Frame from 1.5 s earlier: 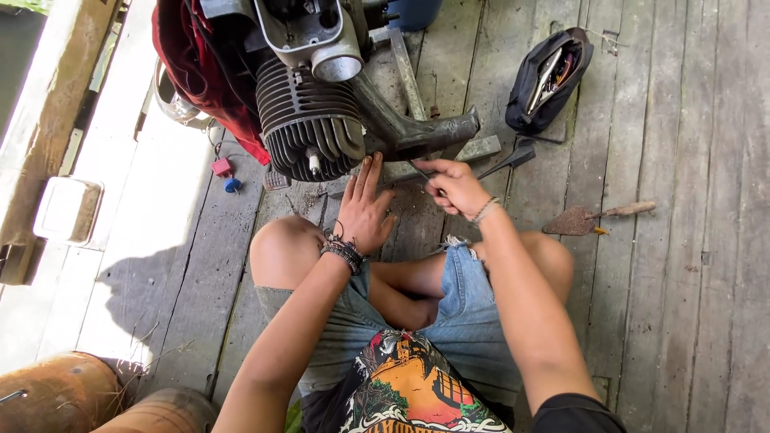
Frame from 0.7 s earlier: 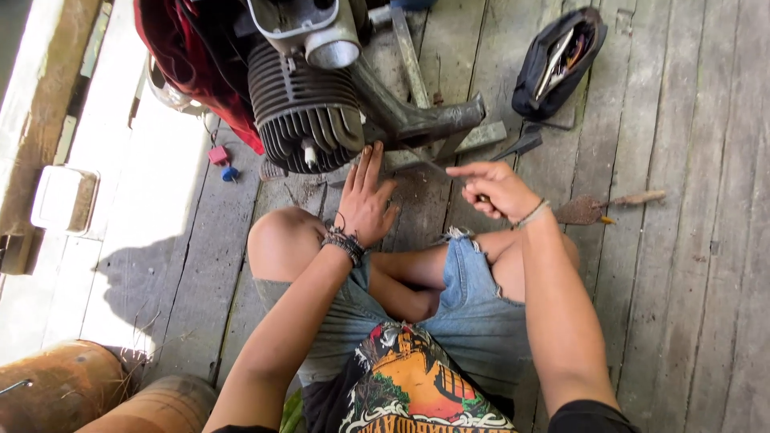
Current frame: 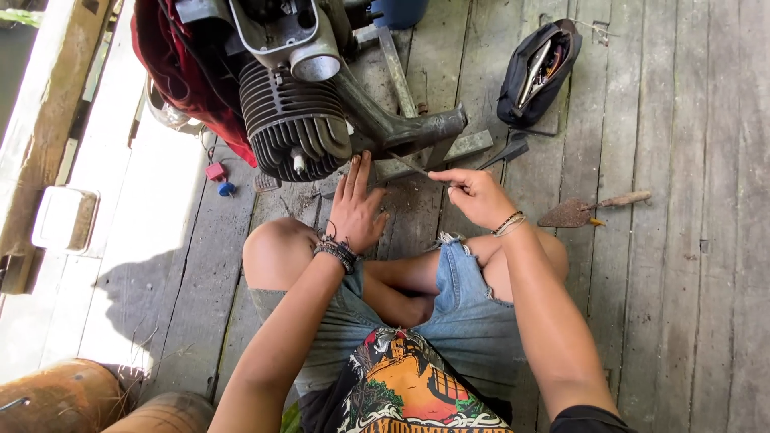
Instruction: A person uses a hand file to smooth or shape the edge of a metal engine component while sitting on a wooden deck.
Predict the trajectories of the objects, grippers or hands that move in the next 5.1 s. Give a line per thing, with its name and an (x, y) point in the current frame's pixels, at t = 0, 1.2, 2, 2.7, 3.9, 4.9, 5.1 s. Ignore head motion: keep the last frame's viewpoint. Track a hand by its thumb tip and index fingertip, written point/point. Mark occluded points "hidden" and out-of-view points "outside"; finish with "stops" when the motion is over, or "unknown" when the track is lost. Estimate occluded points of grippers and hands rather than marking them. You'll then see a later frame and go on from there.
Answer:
thin metal hand file: (423, 173) (412, 189) (410, 191) (413, 193) (411, 187) (412, 175) (396, 179)
right hand: (458, 190)/(434, 175) (424, 219)/(416, 195) (426, 225)/(415, 198) (425, 229)/(417, 203) (423, 218)/(416, 193) (428, 209)/(420, 179) (412, 214)/(402, 185)

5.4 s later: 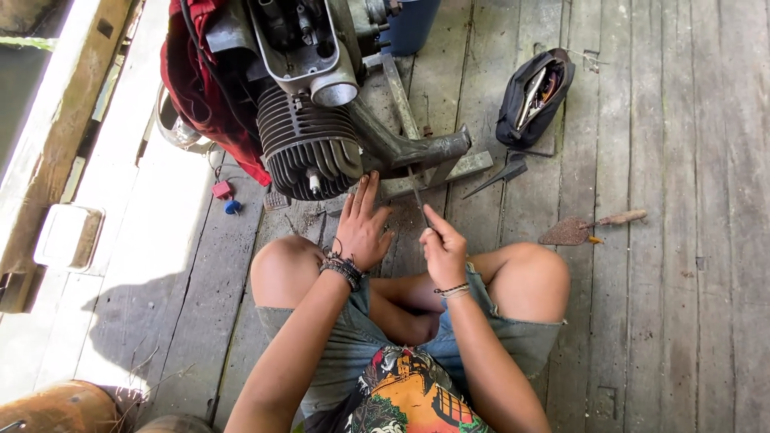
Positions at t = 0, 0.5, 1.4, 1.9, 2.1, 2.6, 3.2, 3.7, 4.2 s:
thin metal hand file: (420, 203) (417, 201) (418, 207) (414, 208) (405, 194) (406, 182) (417, 188) (411, 185) (425, 200)
right hand: (431, 233)/(428, 207) (427, 230)/(423, 205) (430, 229)/(424, 205) (427, 229)/(421, 205) (415, 205)/(407, 184) (410, 187)/(402, 169) (427, 196)/(421, 195) (416, 191)/(412, 189) (431, 209)/(427, 205)

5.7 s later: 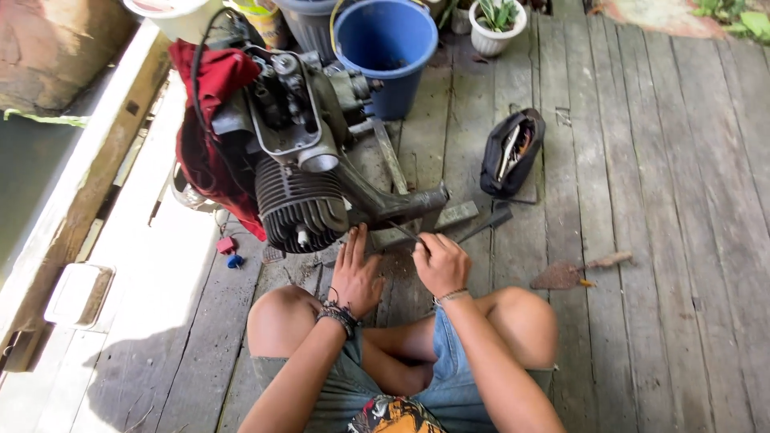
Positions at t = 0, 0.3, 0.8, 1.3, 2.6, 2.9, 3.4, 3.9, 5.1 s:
left hand: (381, 280)/(377, 257) (383, 278)/(381, 256) (380, 272)/(377, 252) (378, 283)/(375, 261) (383, 280)/(377, 257) (383, 276)/(380, 248) (385, 260)/(378, 222) (382, 254)/(376, 219) (377, 254)/(374, 222)
right hand: (419, 246)/(420, 240) (418, 240)/(421, 236) (415, 229)/(413, 221) (404, 251)/(403, 243) (407, 237)/(410, 234) (420, 258)/(421, 253) (429, 259)/(423, 255) (433, 259)/(431, 253) (409, 238)/(400, 238)

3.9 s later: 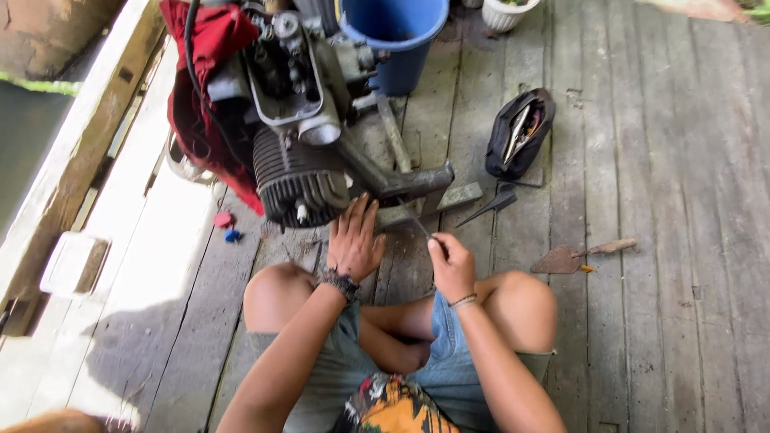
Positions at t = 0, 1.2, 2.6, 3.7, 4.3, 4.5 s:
thin metal hand file: (421, 227) (403, 217) (408, 202) (396, 210) stops
right hand: (432, 243)/(431, 236) (408, 221)/(400, 221) (398, 205)/(398, 197) (391, 214)/(393, 205) stops

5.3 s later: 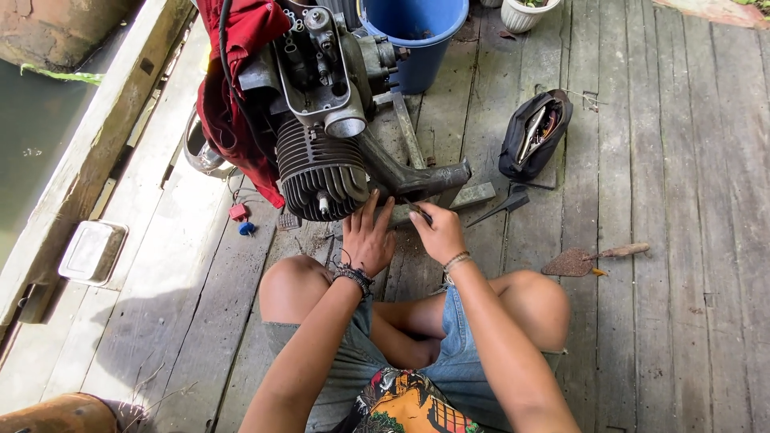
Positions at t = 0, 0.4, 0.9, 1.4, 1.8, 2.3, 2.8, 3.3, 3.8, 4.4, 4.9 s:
thin metal hand file: (416, 208) (424, 217) (424, 225) (438, 231) (449, 233) (461, 230) (503, 233) (458, 232) (441, 234) stops
right hand: (414, 216)/(414, 208) (429, 227)/(426, 221) (430, 241)/(428, 234) (448, 255)/(448, 248) (462, 260)/(464, 250) (476, 254)/(480, 244) (502, 240)/(508, 230) (476, 262)/(477, 253) (451, 266)/(450, 260) (447, 268)/(449, 260) (445, 268)/(447, 260)

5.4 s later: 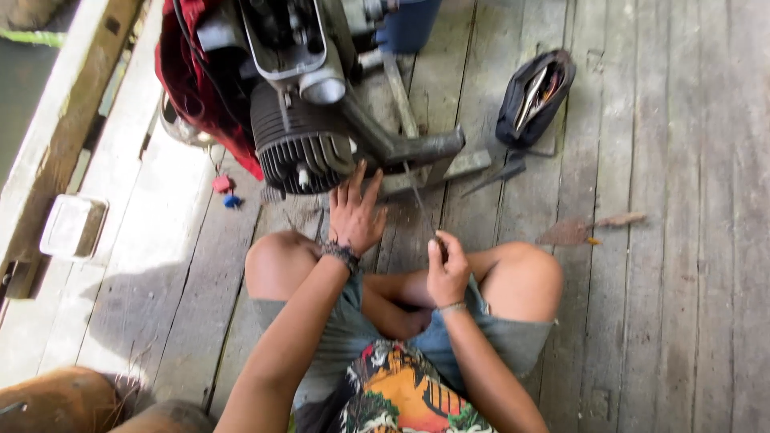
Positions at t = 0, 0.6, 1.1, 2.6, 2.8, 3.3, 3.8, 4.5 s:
thin metal hand file: (425, 210) (431, 198) (433, 196) (407, 210) (409, 216) (418, 213) stops
right hand: (433, 243)/(436, 234) (445, 232)/(446, 223) (444, 225)/(443, 218) (418, 230)/(404, 247) (414, 233)/(402, 252) (425, 236)/(417, 253) (428, 236)/(418, 249) (427, 233)/(420, 243)

